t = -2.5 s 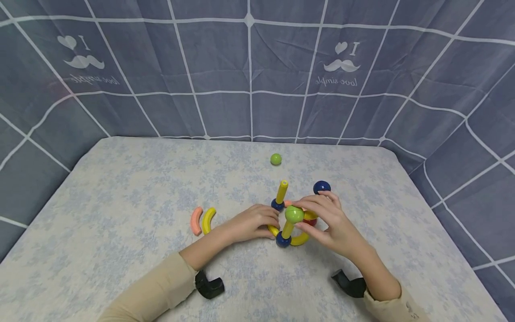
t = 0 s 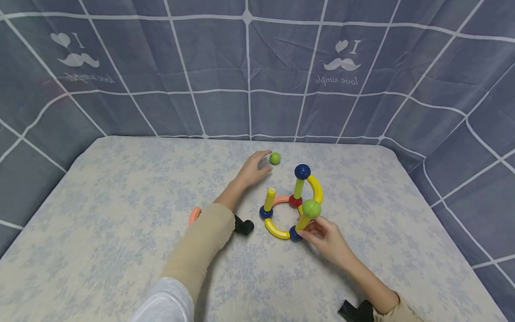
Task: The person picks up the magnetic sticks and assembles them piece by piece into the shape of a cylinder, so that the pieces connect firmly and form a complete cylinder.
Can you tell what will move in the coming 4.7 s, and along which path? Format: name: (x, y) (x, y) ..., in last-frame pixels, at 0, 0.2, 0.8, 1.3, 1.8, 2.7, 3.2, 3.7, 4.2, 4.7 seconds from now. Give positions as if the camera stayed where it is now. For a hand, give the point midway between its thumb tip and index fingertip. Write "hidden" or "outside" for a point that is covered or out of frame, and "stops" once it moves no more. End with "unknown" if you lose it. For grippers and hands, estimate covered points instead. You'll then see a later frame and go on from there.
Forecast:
green magnetic ball: (275, 158) (275, 158) (269, 162) (269, 167) (272, 186) stops
yellow curved magnetic stick: (206, 220) (206, 220) (206, 220) (206, 220) (206, 220) (206, 220) (206, 220) (205, 225) (206, 223) (222, 220)
left hand: (269, 159) (274, 159) (272, 162) (270, 166) (274, 186) (274, 188) (250, 198) (209, 227) (208, 228) (223, 226)

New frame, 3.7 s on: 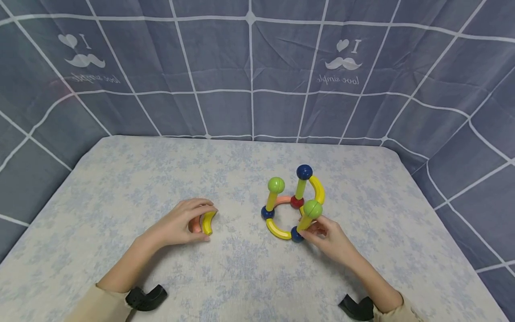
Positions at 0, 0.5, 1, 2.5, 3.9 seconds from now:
yellow curved magnetic stick: (207, 222) (209, 220) (224, 217) (279, 215) (288, 208)
left hand: (211, 225) (210, 227) (225, 224) (286, 220) (291, 210)
right hand: (298, 229) (298, 229) (298, 228) (310, 210) (310, 211)

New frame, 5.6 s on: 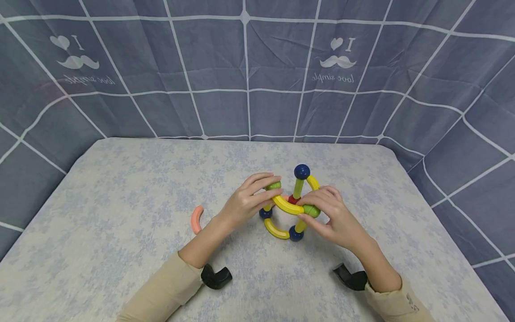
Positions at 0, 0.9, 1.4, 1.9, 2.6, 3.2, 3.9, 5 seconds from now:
magnetic stick and ball structure: (293, 206) (293, 205) (293, 205) (292, 204) (293, 202) (290, 201) (281, 204) (277, 201)
green magnetic ball: (274, 185) (273, 184) (273, 185) (270, 187) (272, 185) (270, 188) (274, 207) (275, 206)
yellow curved magnetic stick: (286, 206) (286, 206) (286, 205) (286, 206) (289, 205) (289, 204) (299, 205) (299, 201)
left hand: (277, 197) (277, 194) (271, 187) (269, 190) (269, 212) (266, 216) (263, 235) (202, 215)
right hand: (295, 212) (296, 211) (300, 210) (305, 208) (310, 205) (297, 228) (292, 216) (302, 177)

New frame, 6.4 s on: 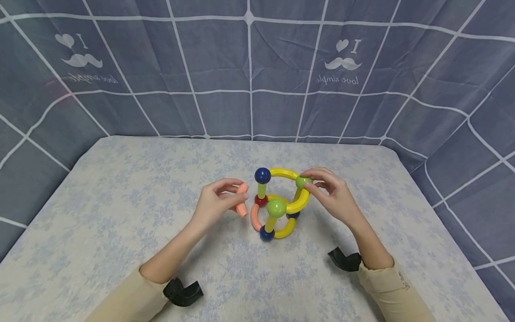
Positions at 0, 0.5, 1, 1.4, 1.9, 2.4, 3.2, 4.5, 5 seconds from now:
pink curved magnetic stick: (241, 199) (252, 194) (255, 192) (257, 192) (258, 191) (258, 190) (256, 185) stops
left hand: (242, 190) (252, 184) (254, 182) (255, 182) (257, 182) stops
right hand: (301, 181) (302, 182) (301, 183) (301, 183) (301, 183) (301, 182) (300, 183) (294, 169) (297, 176)

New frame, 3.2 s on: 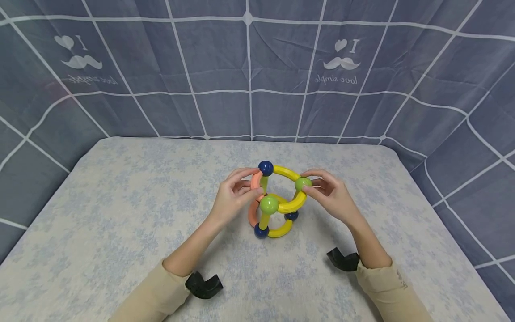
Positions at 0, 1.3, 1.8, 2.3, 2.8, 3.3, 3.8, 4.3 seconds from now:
green magnetic ball: (269, 205) (270, 204) (270, 204) (273, 208) (267, 200) (265, 199) (260, 194) (259, 193)
yellow curved magnetic stick: (294, 205) (296, 204) (296, 204) (298, 208) (291, 203) (290, 204) (286, 201) (283, 201)
left hand: (257, 181) (259, 178) (260, 182) (266, 193) (261, 179) (264, 179) (262, 177) (261, 177)
right hand: (300, 182) (294, 168) (297, 175) (302, 184) (298, 182) (298, 179) (298, 179) (296, 183)

